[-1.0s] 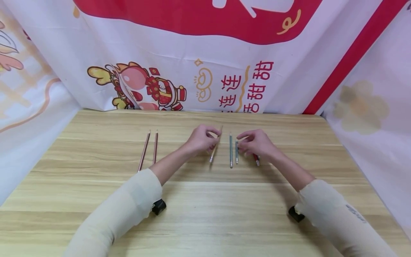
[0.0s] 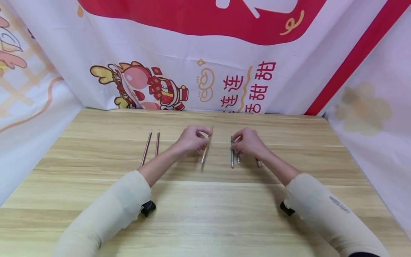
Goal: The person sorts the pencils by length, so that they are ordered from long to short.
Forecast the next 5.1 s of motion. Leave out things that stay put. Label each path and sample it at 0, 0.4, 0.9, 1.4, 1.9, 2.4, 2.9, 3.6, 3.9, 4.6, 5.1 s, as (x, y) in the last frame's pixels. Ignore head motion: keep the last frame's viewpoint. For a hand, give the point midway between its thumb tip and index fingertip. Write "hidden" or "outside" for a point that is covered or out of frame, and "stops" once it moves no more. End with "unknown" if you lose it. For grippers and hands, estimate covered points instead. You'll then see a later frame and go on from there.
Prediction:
yellow pencil: (207, 146) (203, 145) (199, 145) (197, 144) (194, 145) (188, 148) (183, 149) (179, 149) (178, 150) (174, 150) (172, 150)
longer teal pencil: (232, 151) (229, 151) (227, 151) (228, 151) (227, 151) (223, 151) (221, 151) (218, 151) (217, 151) (210, 152) (205, 152)
left hand: (207, 139) (203, 138) (199, 138) (197, 138) (194, 139) (188, 140) (182, 141) (179, 143) (177, 143) (174, 145) (172, 146)
right hand: (228, 144) (223, 147) (221, 147) (221, 148) (219, 144) (215, 142) (215, 143) (212, 144) (210, 143) (204, 144) (198, 143)

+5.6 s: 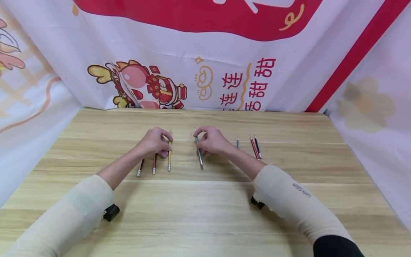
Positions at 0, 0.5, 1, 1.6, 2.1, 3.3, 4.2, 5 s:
longer teal pencil: (198, 151) (195, 150) (193, 150) (188, 151) (185, 152) (179, 152) stops
right hand: (192, 142) (189, 142) (186, 142) (181, 144) (178, 145) (173, 145) stops

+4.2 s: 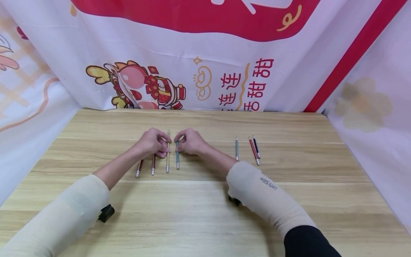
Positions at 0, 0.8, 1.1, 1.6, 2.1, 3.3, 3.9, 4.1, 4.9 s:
left hand: (166, 145) (168, 146) (168, 146) (168, 146) (166, 143) (190, 142) (202, 142) (206, 143) (219, 144)
right hand: (172, 146) (172, 146) (172, 146) (172, 145) (174, 146) (202, 142) (211, 142) (215, 142) (231, 140)

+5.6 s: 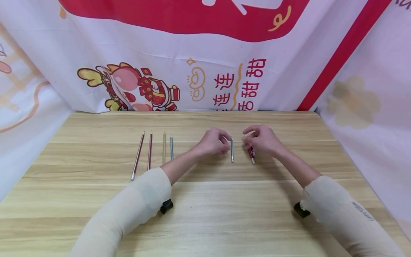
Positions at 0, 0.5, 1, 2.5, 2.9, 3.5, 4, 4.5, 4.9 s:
short red pencil: (250, 151) (250, 151) (248, 150) (243, 152) (242, 152) (241, 152) (243, 149) (241, 145) (235, 144)
left hand: (227, 146) (236, 143) (243, 144) (242, 144) (242, 144) (243, 144) (247, 143) (244, 140) (238, 137)
right hand: (240, 137) (245, 136) (249, 137) (247, 138) (248, 139) (247, 140) (247, 139) (244, 138) (242, 138)

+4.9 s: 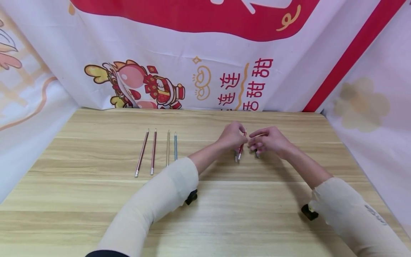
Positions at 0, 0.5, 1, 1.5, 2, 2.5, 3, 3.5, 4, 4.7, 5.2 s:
short red pencil: (242, 145) (237, 142) (231, 141) (224, 139) (218, 138) (211, 138) (203, 140) (198, 141) (196, 141) (192, 142) (189, 145)
short teal pencil: (236, 156) (236, 156) (236, 156) (236, 156) (236, 156) (232, 150) (234, 150) (236, 151) (235, 152) (235, 148) (234, 146)
left hand: (242, 137) (237, 134) (230, 133) (222, 131) (218, 131) (212, 132) (203, 134) (198, 135) (196, 135) (192, 137) (189, 139)
right hand: (247, 139) (245, 139) (240, 139) (235, 140) (233, 142) (229, 144) (230, 145) (231, 146) (231, 146) (228, 141) (226, 139)

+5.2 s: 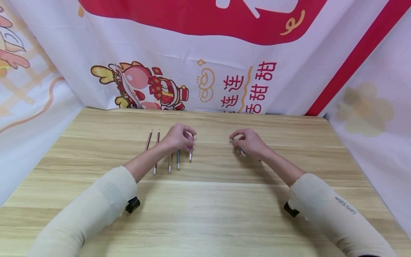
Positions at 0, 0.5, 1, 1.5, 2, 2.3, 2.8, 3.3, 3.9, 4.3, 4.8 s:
short teal pencil: (238, 146) (234, 147) (229, 146) (224, 147) (217, 147) (211, 149) (203, 153) (197, 152) stops
right hand: (229, 140) (226, 141) (222, 141) (217, 141) (210, 142) (205, 143) (197, 146) (192, 145) stops

